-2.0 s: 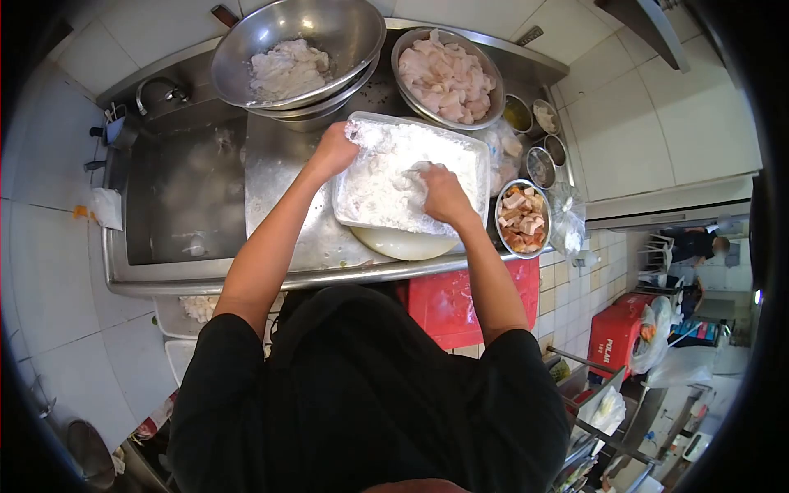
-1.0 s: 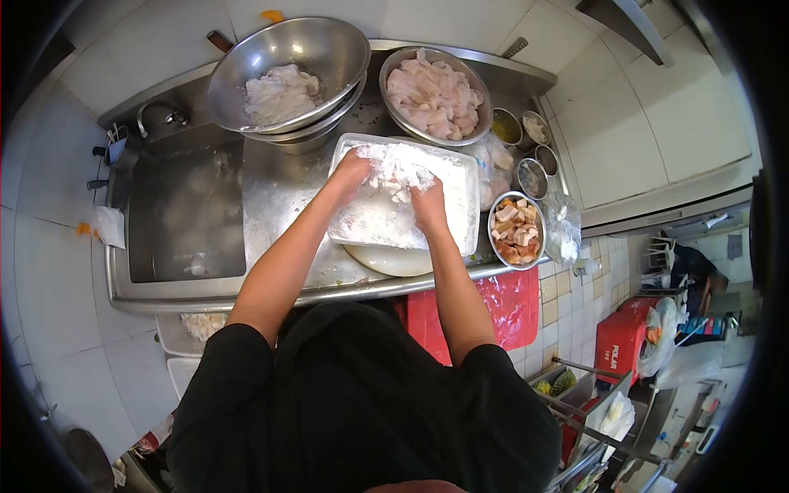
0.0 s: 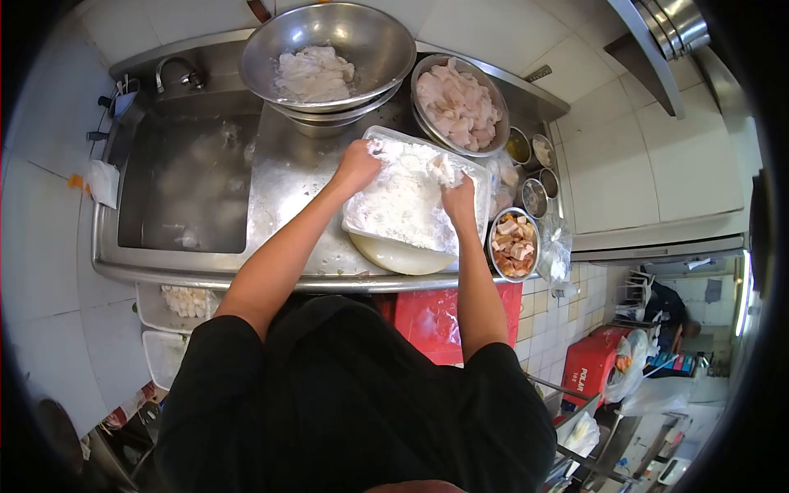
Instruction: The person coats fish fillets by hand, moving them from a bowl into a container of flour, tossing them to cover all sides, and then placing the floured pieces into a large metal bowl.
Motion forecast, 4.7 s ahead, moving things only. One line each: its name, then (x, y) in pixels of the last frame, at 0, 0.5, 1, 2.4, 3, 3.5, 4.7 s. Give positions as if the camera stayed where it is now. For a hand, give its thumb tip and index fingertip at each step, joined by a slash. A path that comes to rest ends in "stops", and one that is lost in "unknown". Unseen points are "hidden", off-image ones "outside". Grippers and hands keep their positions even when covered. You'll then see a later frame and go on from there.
small handful of floured fish fillets: (444, 171) (463, 196) (439, 203) hidden hidden hidden hidden
floured fish fillet pieces: hidden hidden hidden hidden (444, 206) (444, 183) (436, 198)
left hand: (384, 160)/(384, 154) (388, 185)/(390, 175) (392, 166)/(398, 157) (366, 201)/(371, 182) (386, 201)/(388, 184) (383, 184)/(384, 173) (412, 211)/(418, 193)
right hand: (439, 179)/(445, 169) (465, 191)/(463, 178) (447, 194)/(441, 182) (446, 154)/(457, 133) (448, 214)/(454, 194) (450, 194)/(451, 171) (442, 204)/(456, 191)

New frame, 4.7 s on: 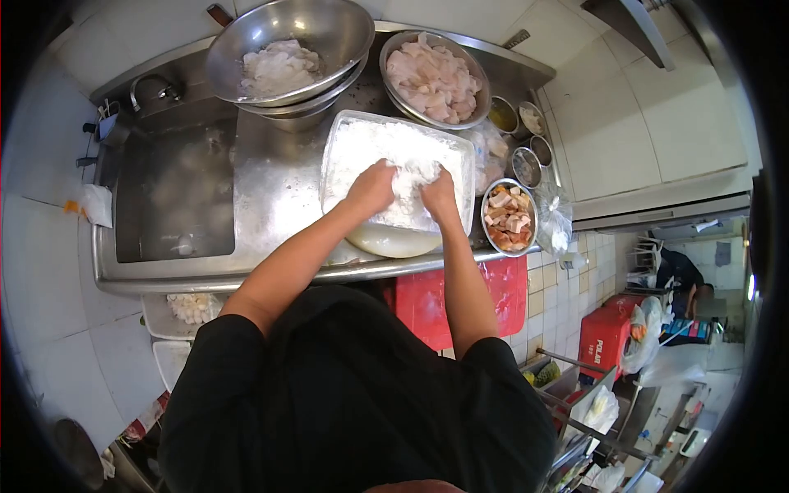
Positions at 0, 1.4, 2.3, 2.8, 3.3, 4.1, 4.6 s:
floured fish fillet pieces: (414, 175) (287, 47) hidden hidden hidden hidden hidden
large bunch of fish fillets: hidden hidden (430, 101) (426, 98) (446, 77) (417, 174) (389, 168)
left hand: (390, 191)/(394, 172) (265, 183)/(268, 172) (412, 102)/(411, 91) (415, 97)/(420, 82) (449, 62)/(455, 51) (397, 181)/(404, 152) (366, 187)/(371, 171)
right hand: (421, 181)/(435, 166) (289, 44)/(297, 32) (439, 115)/(442, 112) (437, 93)/(431, 90) (463, 63)/(454, 58) (424, 185)/(427, 155) (409, 189)/(390, 164)

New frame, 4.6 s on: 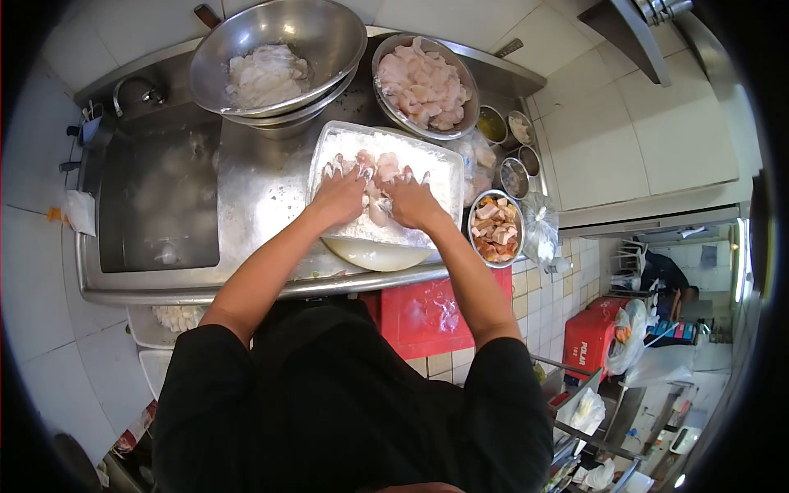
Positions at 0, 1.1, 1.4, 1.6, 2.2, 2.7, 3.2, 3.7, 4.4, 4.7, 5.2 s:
large bunch of fish fillets: (377, 182) (380, 189) (398, 162) (389, 184) (394, 166) (389, 185) (393, 184) (385, 182) (392, 179) (394, 171) (365, 175)
left hand: (353, 202)/(359, 185) (367, 194)/(373, 160) (384, 165)/(385, 151) (356, 187)/(365, 158) (370, 165)/(370, 147) (388, 197)/(388, 156) (355, 199)/(358, 157) (383, 197)/(378, 152) (364, 199)/(372, 144) (378, 178)/(379, 141) (360, 188)/(355, 148)
right hand: (398, 204)/(378, 178) (391, 191)/(389, 162) (417, 164)/(418, 150) (410, 191)/(409, 156) (405, 178)/(407, 152) (394, 202)/(402, 171) (423, 197)/(429, 168) (379, 206)/(394, 167) (405, 191)/(411, 160) (395, 194)/(399, 162) (378, 187)/(372, 150)

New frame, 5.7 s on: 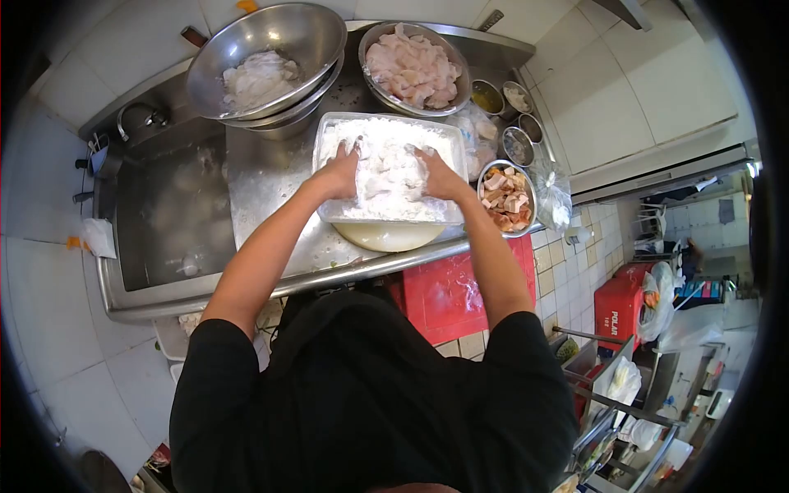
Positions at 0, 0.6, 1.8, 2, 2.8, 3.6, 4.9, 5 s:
large bunch of fish fillets: (388, 171) (398, 161) (389, 162) (410, 146) (414, 175) (416, 172) (420, 166) (427, 166)
left hand: (350, 187)/(354, 145) (357, 168)/(358, 147) (336, 151)/(344, 141) (358, 125)/(364, 119) (354, 142)/(360, 136) (360, 145)/(363, 133) (361, 113)/(365, 105) (359, 127)/(360, 116)
right hand: (419, 191)/(417, 149) (437, 172)/(428, 141) (417, 181)/(412, 162) (420, 148)/(419, 132) (427, 157)/(416, 148) (424, 158)/(420, 143) (432, 152)/(419, 142) (437, 156)/(425, 146)

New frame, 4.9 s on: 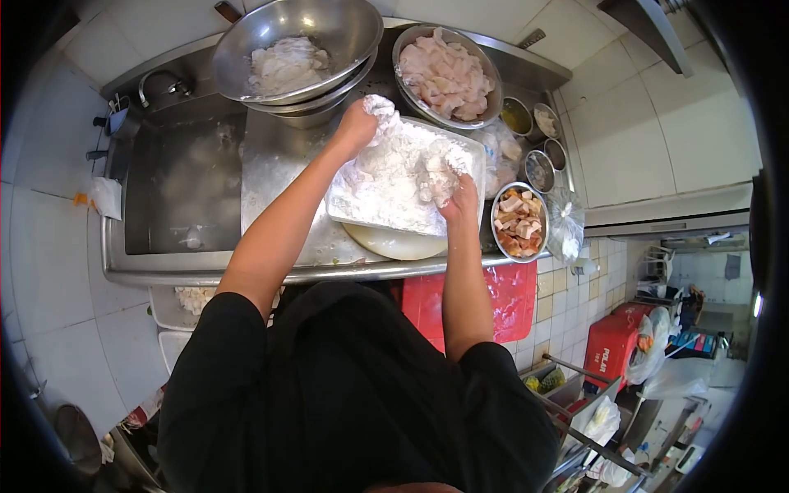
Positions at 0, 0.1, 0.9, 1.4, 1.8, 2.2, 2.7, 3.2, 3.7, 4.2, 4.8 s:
large bunch of fish fillets: (438, 179) (445, 180) (433, 185) (428, 177) (438, 184) (426, 177) (449, 183) (437, 190) (424, 46) (323, 55) (324, 56)
left hand: (386, 116)/(392, 108) (382, 129)/(385, 118) (370, 136)/(377, 129) (387, 145)/(384, 136) (377, 143)/(380, 137) (411, 155)/(409, 146) (375, 175)/(380, 168) (425, 162)/(427, 147) (307, 123)/(313, 123) (253, 92)/(257, 102) (342, 176)/(349, 162)
right hand: (452, 166)/(440, 154) (457, 171)/(447, 158) (449, 172)/(435, 160) (442, 162)/(432, 154) (446, 174)/(442, 161) (440, 161)/(427, 149) (466, 175)/(453, 163) (457, 174)/(443, 162) (422, 33)/(419, 16) (327, 42)/(331, 32) (407, 176)/(404, 158)

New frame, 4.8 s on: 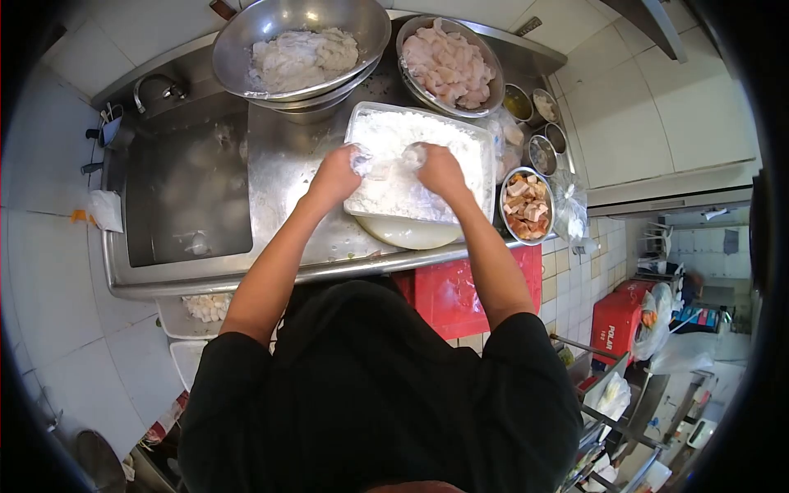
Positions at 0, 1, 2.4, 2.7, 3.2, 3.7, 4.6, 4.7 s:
floured fish fillet pieces: hidden (454, 145) (428, 166) (435, 164) (434, 164) (460, 171) (448, 163) (450, 128)
left hand: (359, 170)/(365, 155) (374, 157)/(374, 146) (421, 157)/(428, 151) (410, 153)/(415, 150) (419, 152)/(424, 146) (437, 132)/(438, 127) (421, 155)/(430, 149) (401, 129)/(404, 118)
right hand: (423, 167)/(418, 149) (461, 149)/(458, 138) (438, 164)/(442, 149) (457, 170)/(458, 157) (453, 168)/(450, 149) (468, 155)/(464, 141) (455, 153)/(447, 141) (453, 127)/(446, 110)

